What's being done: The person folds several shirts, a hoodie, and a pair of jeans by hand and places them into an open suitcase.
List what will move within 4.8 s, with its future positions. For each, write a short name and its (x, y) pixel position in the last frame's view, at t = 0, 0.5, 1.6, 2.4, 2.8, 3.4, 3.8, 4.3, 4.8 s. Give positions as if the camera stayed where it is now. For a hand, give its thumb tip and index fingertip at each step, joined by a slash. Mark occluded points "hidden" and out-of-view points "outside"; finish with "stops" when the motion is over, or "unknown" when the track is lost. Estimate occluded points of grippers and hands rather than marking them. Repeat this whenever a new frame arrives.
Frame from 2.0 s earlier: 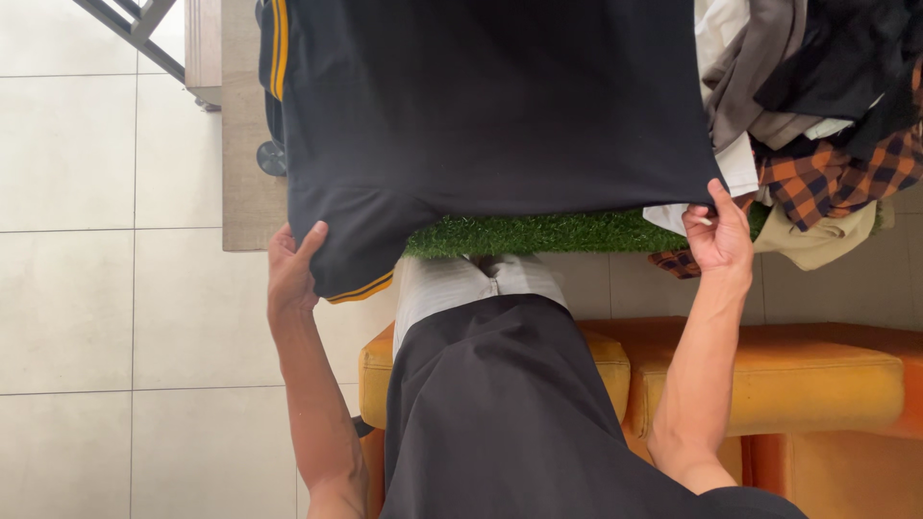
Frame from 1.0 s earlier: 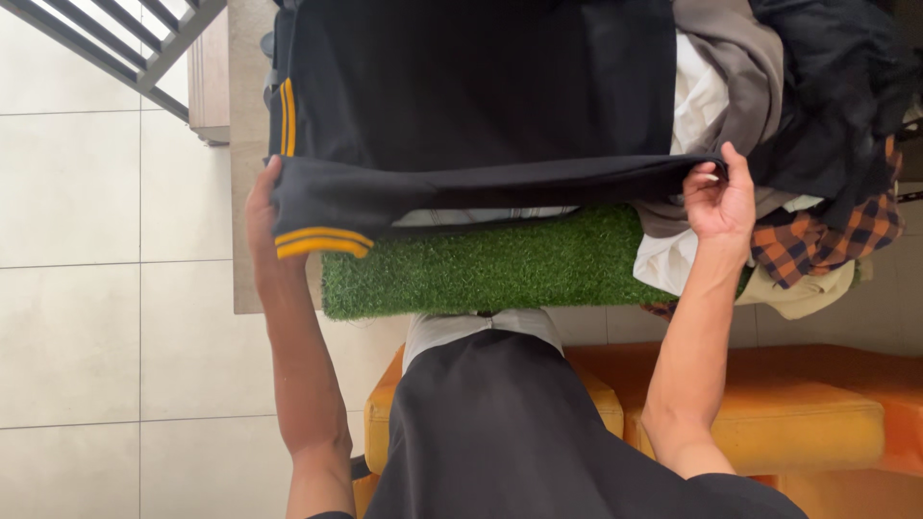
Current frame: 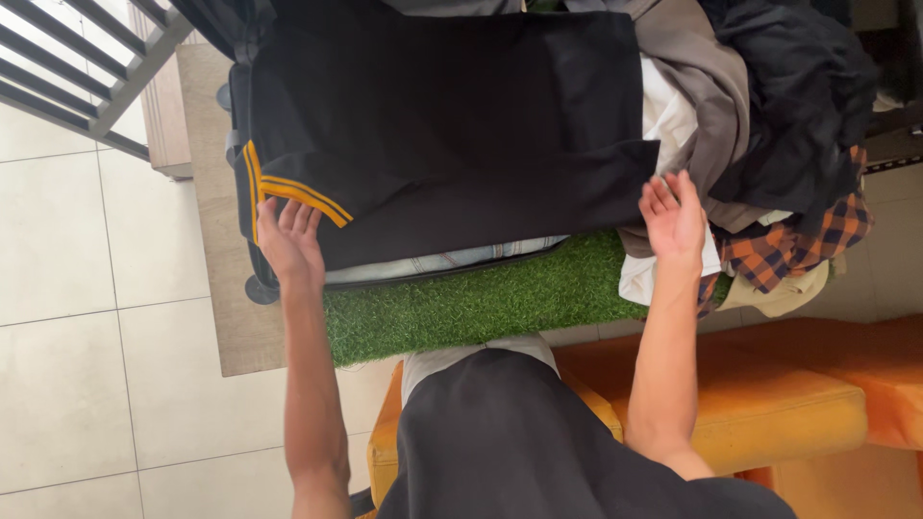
black polo shirt with yellow trim: (447, 133) (440, 144) (455, 149) (460, 147) (458, 143) (472, 116) stops
left hand: (262, 208)/(274, 198) (294, 248)/(260, 226) (293, 273)/(280, 279) (373, 243)/(368, 232) (517, 162)/(507, 156) (614, 226)/(624, 171) (630, 194)/(637, 154) (627, 137)/(616, 107) (609, 141)/(606, 134)
right hand: (682, 178)/(666, 182) (642, 200)/(656, 207) (669, 178)/(676, 173) (672, 163)/(664, 180) (630, 208)/(610, 221) (650, 194)/(648, 183) (644, 175)/(623, 157) (663, 142)/(628, 124) (644, 168)/(627, 167)

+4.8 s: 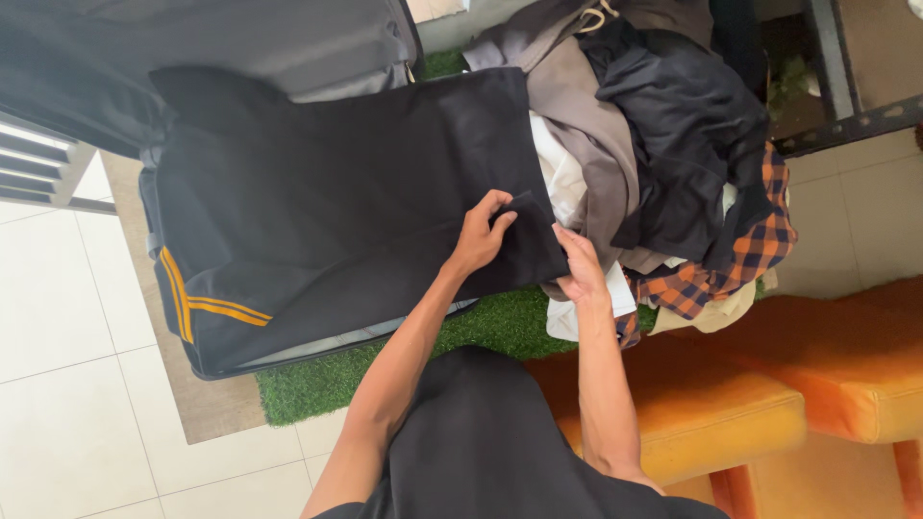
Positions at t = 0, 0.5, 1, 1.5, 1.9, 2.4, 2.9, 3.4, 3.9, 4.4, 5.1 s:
black polo shirt with yellow trim: (358, 209) (353, 210) (357, 207) (349, 220) (361, 217) (359, 209) (338, 207) (339, 209) (334, 211) (359, 211) (359, 211)
left hand: (514, 212)/(510, 205) (527, 212)/(518, 179) (535, 244)/(508, 202) (351, 261)/(339, 249) (198, 304)/(178, 302) (201, 270)/(197, 282) (214, 308)/(197, 265) (224, 313)/(193, 283) (276, 299)/(252, 270) (308, 289)/(301, 260) (327, 304)/(303, 278)
right hand: (561, 227)/(545, 224) (571, 224)/(555, 222) (556, 238)/(552, 229) (571, 228)/(579, 220) (363, 268)/(358, 269) (313, 250)/(318, 250) (303, 263)/(309, 253) (311, 281)/(316, 269) (293, 281)/(298, 250) (410, 239)/(411, 221) (563, 252)/(568, 254)

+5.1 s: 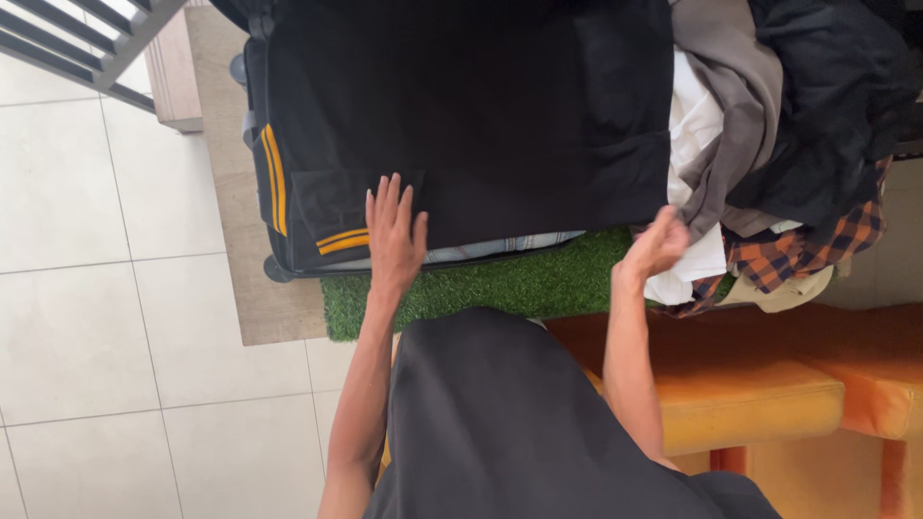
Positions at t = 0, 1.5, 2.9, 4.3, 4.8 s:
left hand: (426, 214)/(408, 181) (585, 245)/(592, 206) (332, 75)/(308, 55) outside outside
right hand: (666, 201)/(664, 207) (663, 159)/(650, 167) (607, 76)/(614, 60) outside (634, 27)/(647, 13)

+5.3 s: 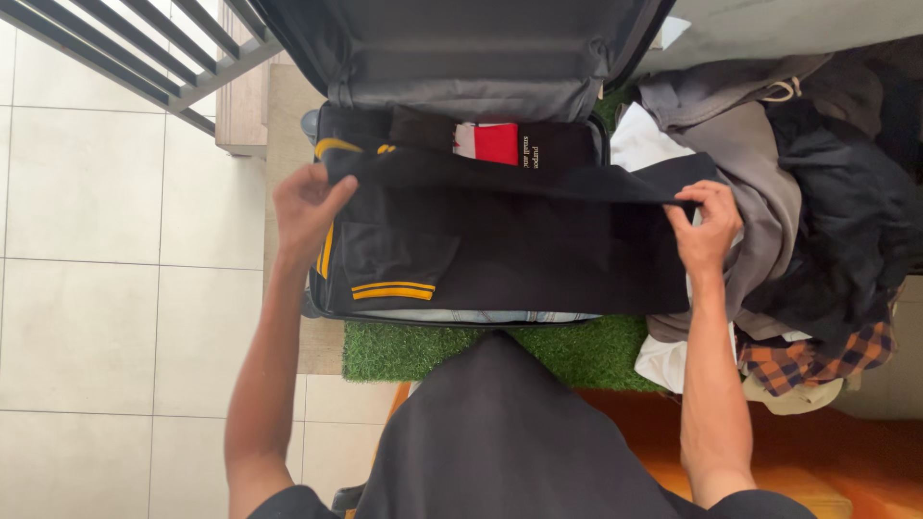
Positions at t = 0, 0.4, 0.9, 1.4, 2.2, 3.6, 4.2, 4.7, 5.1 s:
left hand: (353, 183)/(335, 188) (375, 242)/(363, 238) (362, 240)/(360, 233) (360, 247)/(357, 239) (509, 238)/(509, 192) (652, 302)/(674, 262) (656, 322)/(681, 274) (681, 253)/(694, 224) (688, 267)/(697, 235)
right hand: (668, 205)/(680, 196) (646, 238)/(654, 227) (658, 234)/(660, 223) (649, 247)/(655, 234) (660, 179)/(674, 177) (667, 313)/(662, 303) (701, 225)/(662, 213) (726, 207)/(688, 196) (717, 197)/(693, 191)

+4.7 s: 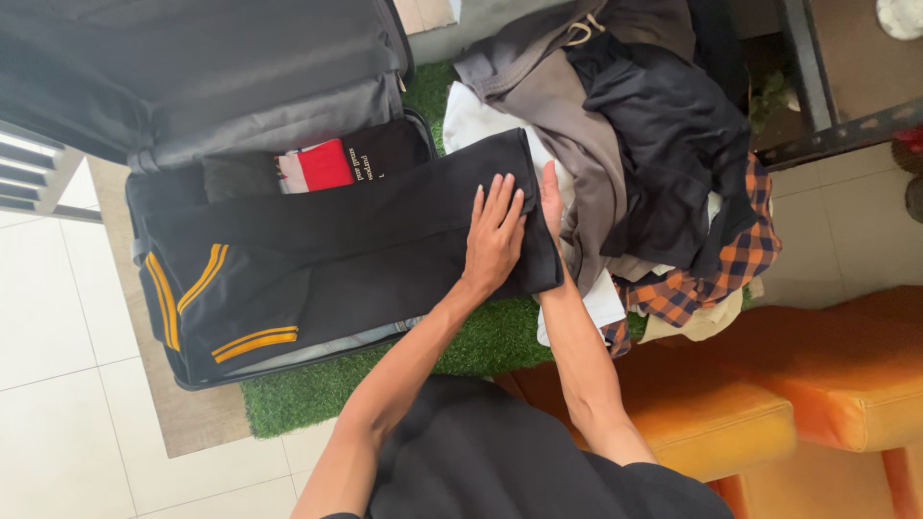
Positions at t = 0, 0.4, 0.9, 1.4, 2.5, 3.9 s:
left hand: (521, 220)/(520, 189) (532, 231)/(531, 198) (534, 256)/(537, 233) (247, 291)/(227, 278) (232, 330)/(216, 325) (226, 269)/(187, 234)
right hand: (554, 162)/(512, 163) (547, 154)/(525, 155) (520, 143)/(534, 131) (449, 193)/(456, 172) (289, 307)/(286, 282) (267, 258)/(258, 222)

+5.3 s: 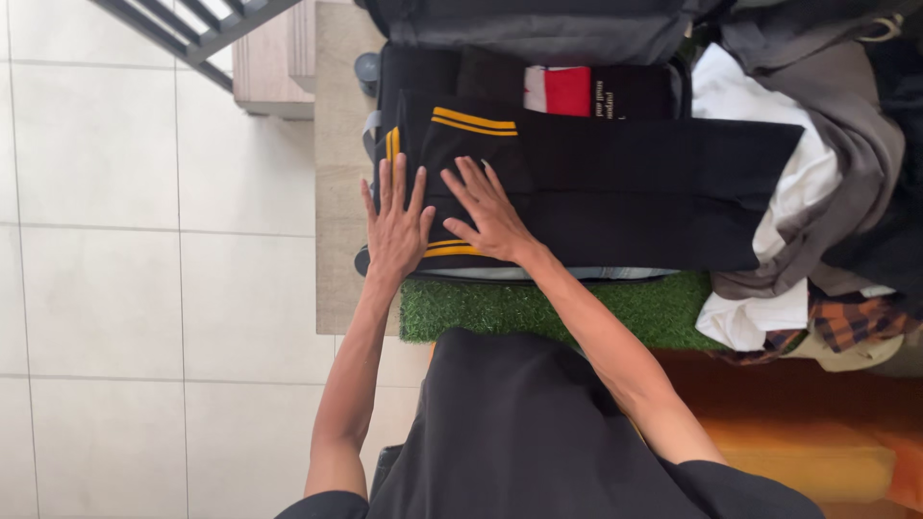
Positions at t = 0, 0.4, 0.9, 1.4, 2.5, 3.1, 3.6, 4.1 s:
black polo shirt with yellow trim: (580, 192) (580, 192) (575, 191) (587, 148) (578, 137) (581, 144) stops
left hand: (432, 205)/(421, 167) (485, 178)/(470, 138) (407, 119)/(394, 92) (399, 69)/(394, 58) (410, 199)/(384, 210) (382, 200)/(370, 196) (403, 178)/(385, 160) (602, 149)/(593, 101)
right hand: (443, 225)/(442, 173) (561, 181)/(574, 139) (745, 143)/(762, 126) (793, 85)/(807, 79) (736, 213)/(722, 238) (769, 208)/(767, 210) (799, 193)/(797, 203) (774, 168)/(785, 182)

